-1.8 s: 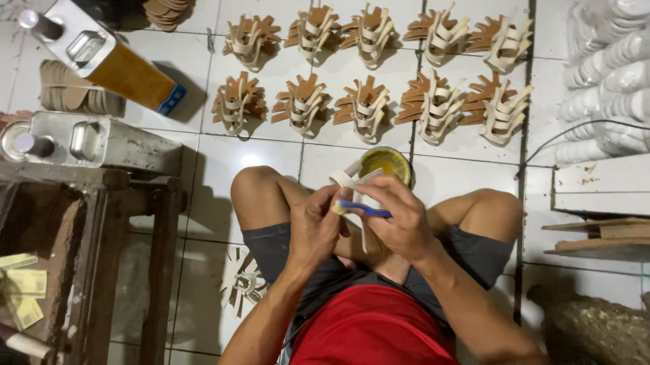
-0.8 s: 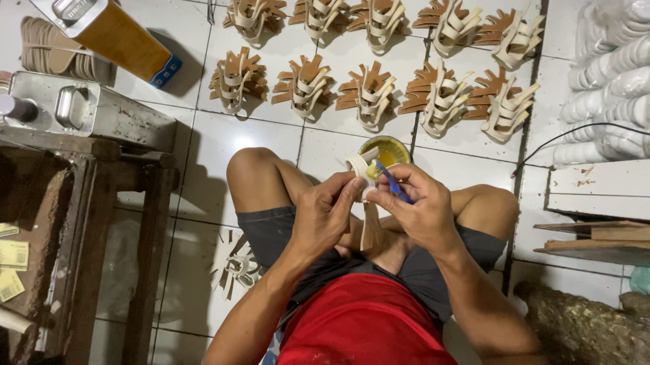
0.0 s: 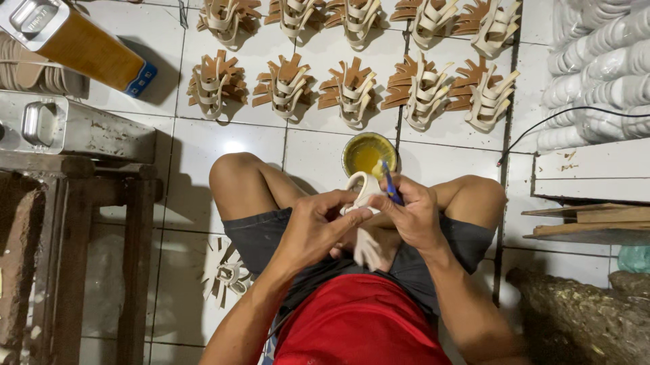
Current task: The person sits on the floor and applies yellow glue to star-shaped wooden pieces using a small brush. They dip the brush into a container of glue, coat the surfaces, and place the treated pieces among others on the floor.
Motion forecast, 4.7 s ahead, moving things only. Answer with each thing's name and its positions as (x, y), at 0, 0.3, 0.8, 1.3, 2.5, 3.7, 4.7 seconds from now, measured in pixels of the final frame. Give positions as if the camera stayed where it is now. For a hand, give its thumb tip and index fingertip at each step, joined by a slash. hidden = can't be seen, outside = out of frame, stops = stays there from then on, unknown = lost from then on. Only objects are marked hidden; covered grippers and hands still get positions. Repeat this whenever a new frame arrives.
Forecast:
blue toothbrush: (390, 185) (411, 186) (426, 172) (392, 146) (422, 175) (424, 186) (411, 191)
brown star-shaped piece with cream straps: (365, 211) (362, 210) (385, 195) (337, 181) (364, 218) (366, 224) (358, 216)
left hand: (362, 213)/(363, 203) (366, 212)/(365, 203) (366, 213)/(370, 194) (319, 181)/(316, 166) (366, 184)/(373, 171) (355, 222)/(374, 200) (354, 222)/(367, 196)
right hand: (372, 199)/(379, 192) (398, 194)/(389, 186) (403, 196)/(402, 188) (398, 160)/(388, 155) (430, 181)/(425, 169) (428, 194)/(422, 180) (425, 196)/(418, 181)

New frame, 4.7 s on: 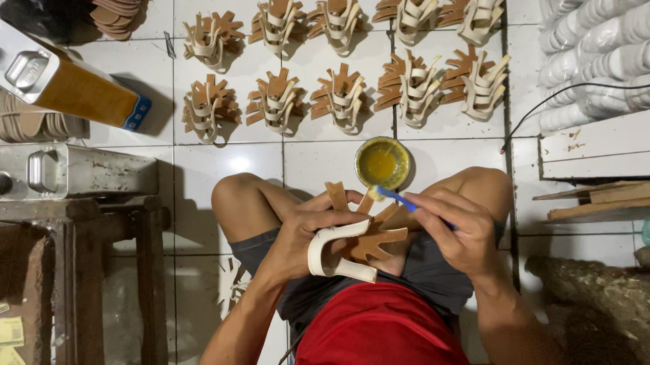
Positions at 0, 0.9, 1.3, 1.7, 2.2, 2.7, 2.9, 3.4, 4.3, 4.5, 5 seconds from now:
blue toothbrush: (408, 205) (454, 177) (422, 191) (441, 167) (407, 193) (390, 151) (375, 160) (348, 163) (384, 199) (395, 198) (409, 181)
brown star-shaped piece with cream straps: (355, 237) (338, 228) (346, 229) (345, 234) (363, 220) (315, 216) (283, 212) (272, 221) (322, 222) (324, 224) (316, 221)
round bowl of yellow glue: (383, 163) (383, 163) (383, 163) (383, 163) (383, 163) (364, 161) (345, 160) stops
left hand: (353, 244)/(363, 216) (337, 231)/(346, 209) (341, 226)/(352, 208) (339, 229)/(351, 216) (326, 216)/(343, 206) (322, 228)/(322, 212) (295, 216)/(297, 210) (283, 220)/(284, 214) (336, 225)/(339, 198) (340, 229)/(342, 201) (327, 221)/(327, 195)
right hand: (423, 208)/(414, 194) (464, 184)/(453, 175) (431, 202)/(421, 189) (443, 184)/(438, 172) (398, 201)/(395, 197) (383, 156)/(384, 143) (366, 166)/(368, 167) (365, 173)/(363, 167) (393, 201)/(384, 188) (399, 200)/(390, 187) (420, 191)/(413, 178)

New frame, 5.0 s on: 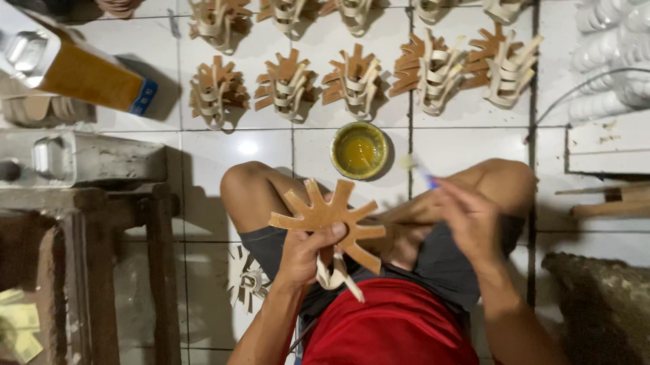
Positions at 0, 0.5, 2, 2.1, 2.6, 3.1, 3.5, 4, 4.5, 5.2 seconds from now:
blue toothbrush: (430, 180) (425, 201) (420, 218) (420, 194) (420, 210) (407, 207) (426, 188) (504, 193) (396, 201) (352, 156)
brown star-shaped piece with cream straps: (328, 224) (338, 215) (337, 216) (334, 216) (317, 203) (319, 201) (319, 202) (313, 203) (316, 206) (267, 212)
left hand: (339, 225)/(339, 195) (351, 215)/(345, 186) (336, 212)/(343, 194) (334, 214)/(346, 199) (323, 203)/(340, 193) (323, 196)/(347, 206) (323, 200)/(348, 210) (317, 203)/(344, 203) (322, 209)/(338, 232) (278, 221)/(286, 210)
right hand: (442, 192)/(435, 178) (427, 208)/(421, 192) (440, 219)/(431, 203) (447, 210)/(439, 193) (431, 224)/(424, 209) (424, 217)/(417, 204) (438, 202)/(435, 186) (504, 206)/(491, 198) (413, 210)/(403, 195) (359, 161)/(360, 159)

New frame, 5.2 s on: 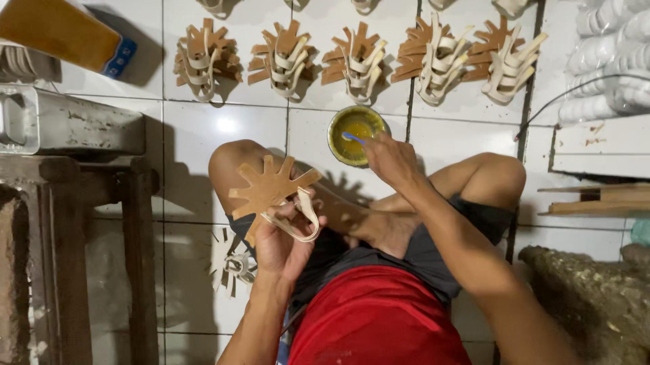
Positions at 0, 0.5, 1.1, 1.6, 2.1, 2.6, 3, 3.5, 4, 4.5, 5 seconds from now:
blue toothbrush: (361, 141) (473, 161) (437, 187) (519, 161) (450, 184) (443, 163) (427, 220) (380, 202) (413, 0) outside (348, 3)
brown star-shaped piece with cream straps: (276, 195) (303, 177) (318, 182) (309, 178) (323, 185) (332, 192) (335, 168) (351, 161) (389, 39) (358, 34) (354, 56)
left hand: (288, 205)/(297, 194) (351, 179)/(343, 171) (386, 183)/(376, 179) (348, 174)/(366, 183) (368, 190)/(385, 209) (373, 197)/(387, 218) (372, 165)/(389, 165) (340, 165)/(356, 144) (325, 125)/(327, 112) (329, 107)/(331, 96) (327, 105)/(330, 93)
right hand: (368, 146)/(369, 145) (483, 170)/(476, 165) (449, 200)/(444, 183) (525, 172)/(514, 157) (459, 193)/(456, 176) (462, 176)/(455, 163) (418, 213)/(412, 196) (368, 202)/(373, 194) (400, 13)/(402, 20) outside (338, 10)/(348, 25)

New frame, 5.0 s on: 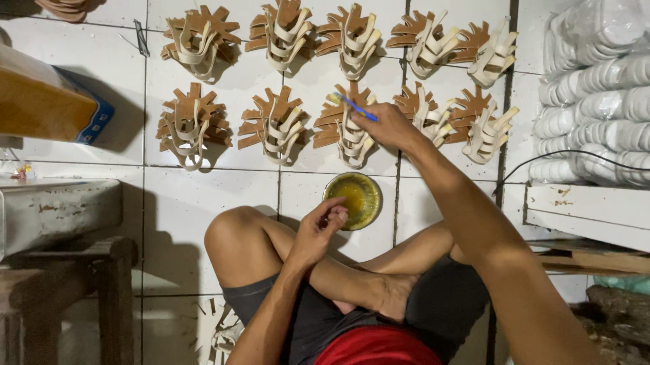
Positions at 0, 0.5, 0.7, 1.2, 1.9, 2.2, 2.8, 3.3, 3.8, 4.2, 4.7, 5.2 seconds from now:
blue toothbrush: (361, 111) (419, 221) (417, 257) (403, 345) (432, 352) (427, 296) (462, 308) (394, 248) (485, 346) outside (505, 297) (507, 362)
brown star-shaped piece with cream straps: (222, 332) (222, 332) (235, 333) (218, 302) (336, 274) (346, 263) (360, 279) (284, 284) (350, 294) (348, 298) (350, 288) (349, 280)
left hand: (344, 215)/(345, 198) (237, 352)/(227, 332) outside/(268, 347) outside outside outside outside/(395, 357) outside/(305, 340) outside/(423, 337) outside/(432, 341) outside/(425, 361) outside
right hand: (351, 117)/(359, 128) (405, 226)/(396, 221) (406, 263)/(396, 257) (391, 355)/(381, 340) outside/(396, 356) (425, 310)/(398, 303) (434, 315)/(425, 304) (402, 255)/(402, 253) (498, 361)/(489, 345) outside/(489, 356) (510, 314)/(511, 295) outside/(515, 355)

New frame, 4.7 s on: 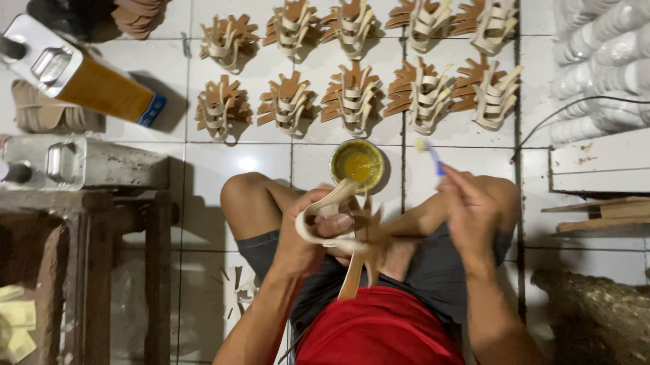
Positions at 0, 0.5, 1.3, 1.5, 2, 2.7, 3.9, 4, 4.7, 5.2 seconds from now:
blue toothbrush: (438, 165) (420, 200) (419, 212) (418, 187) (416, 214) (440, 195) (418, 198) (432, 193) (360, 167) (426, 197)
brown star-shaped piece with cream straps: (347, 233) (354, 226) (362, 236) (365, 241) (357, 237) (343, 234) (364, 227) (369, 218) (279, 227) (331, 224)
left hand: (346, 218)/(345, 199) (352, 234)/(360, 215) (344, 236)/(365, 217) (350, 242)/(366, 221) (353, 242)/(365, 219) (335, 228)/(352, 224) (351, 227)/(362, 215) (332, 217)/(341, 203) (288, 233)/(290, 222) (345, 231)/(349, 224)
right hand: (443, 182)/(442, 164) (429, 208)/(425, 191) (422, 213)/(415, 202) (430, 199)/(425, 185) (425, 215)/(419, 203) (455, 202)/(445, 191) (409, 213)/(403, 210) (409, 209)/(407, 206) (367, 177)/(369, 176) (440, 210)/(430, 201)

